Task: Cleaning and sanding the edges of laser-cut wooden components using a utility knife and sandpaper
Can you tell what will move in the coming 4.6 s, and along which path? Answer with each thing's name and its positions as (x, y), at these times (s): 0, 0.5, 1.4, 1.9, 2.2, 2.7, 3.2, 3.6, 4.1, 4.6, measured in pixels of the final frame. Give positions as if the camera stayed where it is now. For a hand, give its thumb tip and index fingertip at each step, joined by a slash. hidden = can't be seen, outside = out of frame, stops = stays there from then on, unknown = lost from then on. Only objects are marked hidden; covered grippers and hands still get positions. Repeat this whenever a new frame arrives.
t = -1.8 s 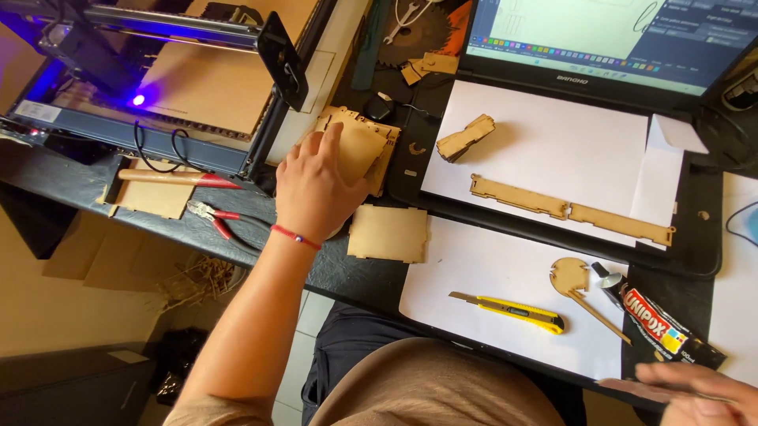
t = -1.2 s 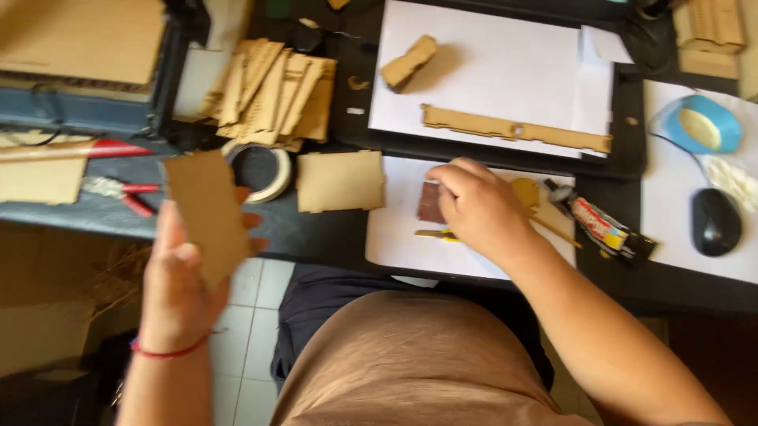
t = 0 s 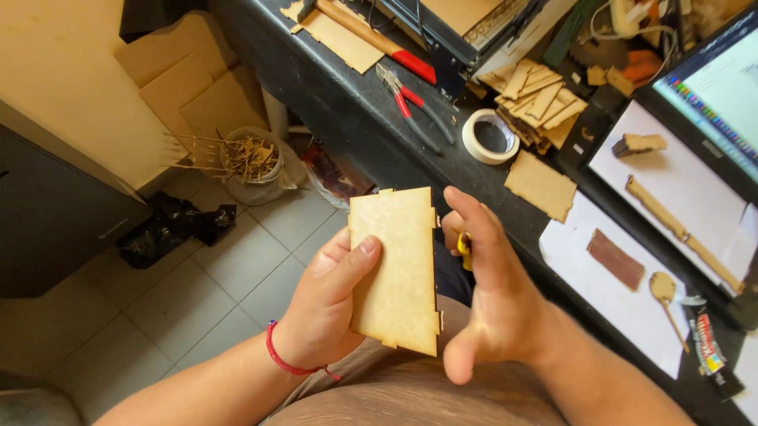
rectangular wooden panel with tabs: (394, 269) (399, 284) (410, 301) (413, 308) (413, 307) (399, 280) (400, 280) (391, 273) (393, 276) (386, 269)
yellow utility knife: (464, 248) (453, 238) (465, 263) (465, 275) (470, 277) (461, 294) (452, 247) (433, 308) (437, 306) (439, 301)
left hand: (375, 245)/(398, 234) (373, 252)/(403, 241) (384, 272)/(418, 253) (385, 280)/(417, 264) (383, 277)/(421, 256) (369, 253)/(401, 235) (372, 253)/(400, 238) (365, 245)/(390, 235) (366, 246)/(393, 236) (358, 241)/(384, 233)
right hand: (466, 372)/(454, 199) (449, 248)/(430, 218) (445, 350)/(443, 246) (445, 343)/(436, 268) (449, 347)/(442, 258) (464, 294)/(421, 256) (452, 260)/(436, 264) (438, 299)/(418, 294) (442, 293)/(421, 286) (443, 332)/(411, 286)

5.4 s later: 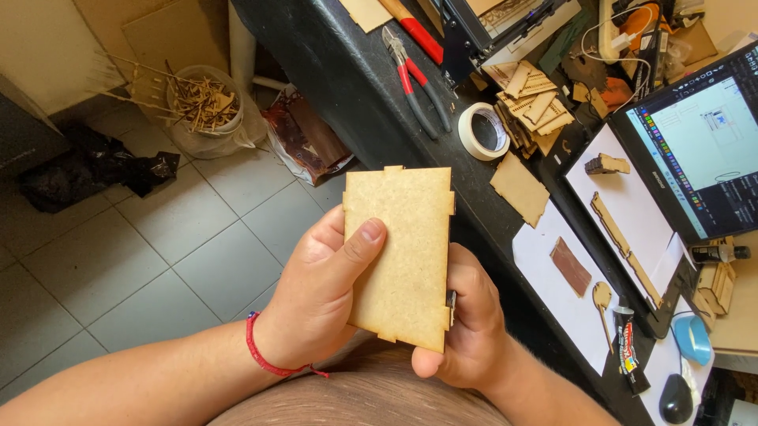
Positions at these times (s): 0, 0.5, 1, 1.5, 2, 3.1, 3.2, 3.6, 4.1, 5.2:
rectangular wooden panel with tabs: (398, 256) (396, 254) (393, 249) (390, 247) (375, 218) (426, 330) (425, 334) (438, 355) (449, 374) (426, 314)
yellow utility knife: (451, 303) (450, 303) (450, 313) (444, 325) (456, 315) (485, 292) (483, 298) (526, 232) (503, 328) (540, 332)
left hand: (376, 225)/(394, 221) (375, 224)/(391, 218) (371, 220)/(388, 211) (366, 218)/(386, 210) (352, 211)/(360, 183) (414, 315)/(433, 296) (415, 321)/(430, 302) (422, 356)/(436, 338) (433, 371)/(427, 352) (416, 327)/(399, 298)
right hand: (425, 368)/(421, 281) (422, 366)/(430, 292) (423, 351)/(431, 308) (424, 350)/(419, 318) (425, 298)/(456, 319) (490, 294)/(466, 279) (487, 295)/(467, 288) (535, 229)/(514, 229) (506, 332)/(476, 326) (496, 342)/(481, 336)

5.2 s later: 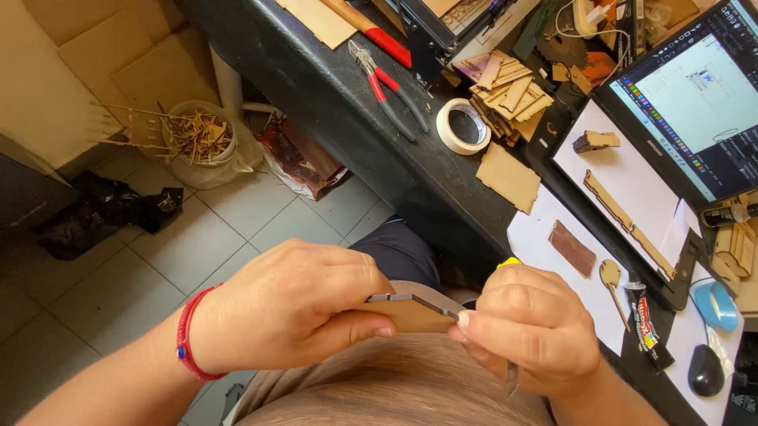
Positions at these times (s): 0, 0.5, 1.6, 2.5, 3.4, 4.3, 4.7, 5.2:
rectangular wooden panel with tabs: (400, 315) (421, 287) (412, 386) (413, 385) (406, 390) (411, 381) (410, 380) (396, 367)
yellow utility knife: (512, 319) (516, 305) (435, 350) (447, 377) (427, 395) (475, 355) (461, 369) (509, 355)
left hand: (390, 329)/(375, 302) (393, 278)/(379, 239) (408, 398)/(362, 329) (410, 405)/(366, 337) outside/(368, 322) (395, 420)/(366, 313) (395, 418)/(363, 316) (381, 392)/(341, 304)
right hand: (471, 334)/(457, 330) (474, 326)/(476, 299) (448, 353)/(425, 349) (457, 364)/(435, 375) (435, 389)/(428, 374) (458, 414)/(446, 380) (468, 406)/(456, 374) (472, 392)/(453, 381)

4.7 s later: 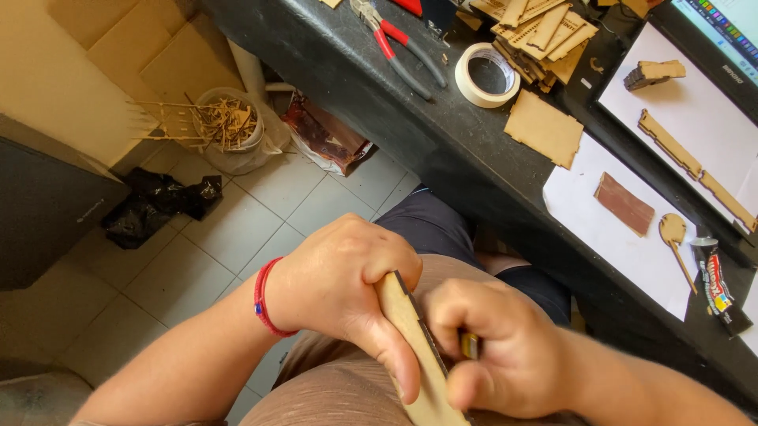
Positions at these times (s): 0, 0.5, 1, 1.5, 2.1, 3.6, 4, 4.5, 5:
rectangular wooden panel with tabs: (419, 355) (404, 341) (392, 343) (396, 341) (464, 392) (510, 425) outside (597, 372) (598, 248)
yellow utility knife: (469, 344) (534, 334) (551, 420) (530, 397) (580, 395) outside outside (627, 388) (636, 328)
left hand: (402, 394)/(369, 290) (386, 367)/(345, 278) (383, 356)/(337, 296) (392, 348)/(319, 300) (462, 368)/(455, 358) outside/(437, 361) outside/(446, 371) (555, 343)/(525, 327) (537, 214)/(536, 194)
right hand: (469, 386)/(468, 348) (479, 370)/(464, 356) (456, 409)/(475, 381) (481, 382)/(478, 356) outside/(540, 398) outside outside (669, 385)/(693, 413) (673, 267)/(648, 300)

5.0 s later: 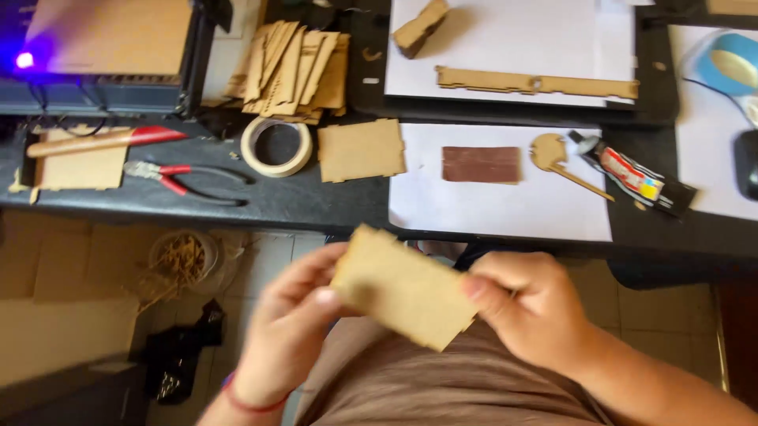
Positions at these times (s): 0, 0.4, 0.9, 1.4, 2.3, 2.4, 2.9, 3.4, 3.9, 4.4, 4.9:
rectangular wooden panel with tabs: (405, 289) (425, 206) (431, 174) (414, 198) (282, 316) (237, 343) outside outside outside outside outside
yellow utility knife: (561, 277) (569, 224) (628, 198) (578, 198) stops
reddish-brown sandpaper piece: (481, 164) (481, 164) (481, 164) (481, 164) (463, 139) (423, 141) outside outside (125, 405) (141, 391) (157, 349)
left hand: (332, 295)/(343, 256) (380, 218)/(389, 215) (391, 187)/(396, 179) (384, 185)/(388, 176) (281, 314)/(290, 321) (243, 339)/(252, 334) outside outside outside outside outside
right hand: (465, 282)/(478, 312) (518, 224)/(530, 198) (542, 178)/(526, 164) (454, 221)/(460, 216) (489, 142)/(459, 129) (446, 143)/(408, 140) outside outside outside outside (156, 393)/(139, 397)

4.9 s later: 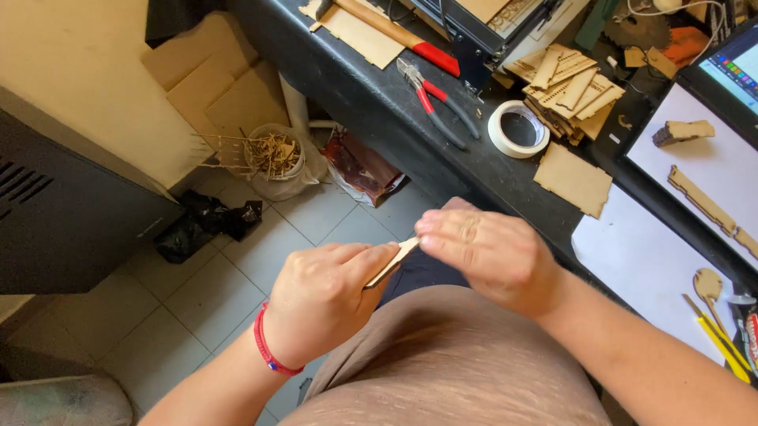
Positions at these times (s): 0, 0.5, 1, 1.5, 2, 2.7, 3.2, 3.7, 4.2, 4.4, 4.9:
rectangular wooden panel with tabs: (388, 264) (362, 266) (364, 259) (366, 281) (375, 310) (381, 273) (347, 232) (304, 204) (327, 185) (326, 183) (336, 191)
reddish-brown sandpaper piece: (452, 215) (444, 223) (445, 237) (484, 206) (430, 255) (451, 267) (409, 243) (421, 277) (413, 231) (394, 259) (413, 239)
left hand: (394, 270)/(399, 256) (371, 268)/(390, 253) (384, 271)/(399, 252) (370, 302)/(392, 289) (376, 330)/(395, 328) (382, 271)/(374, 268) (335, 221)/(345, 200) (281, 191)/(300, 171) (283, 177)/(299, 143) (282, 179)/(299, 146) (293, 177)/(312, 140)
right hand: (454, 245)/(427, 239) (446, 256)/(432, 252) (454, 269)/(417, 267) (484, 244)/(468, 243) (458, 313)/(421, 306) (463, 277)/(440, 266) (435, 254)/(412, 232) (443, 263)/(423, 242) (428, 221)/(425, 186) (413, 241)/(407, 218) (430, 245)/(417, 238)

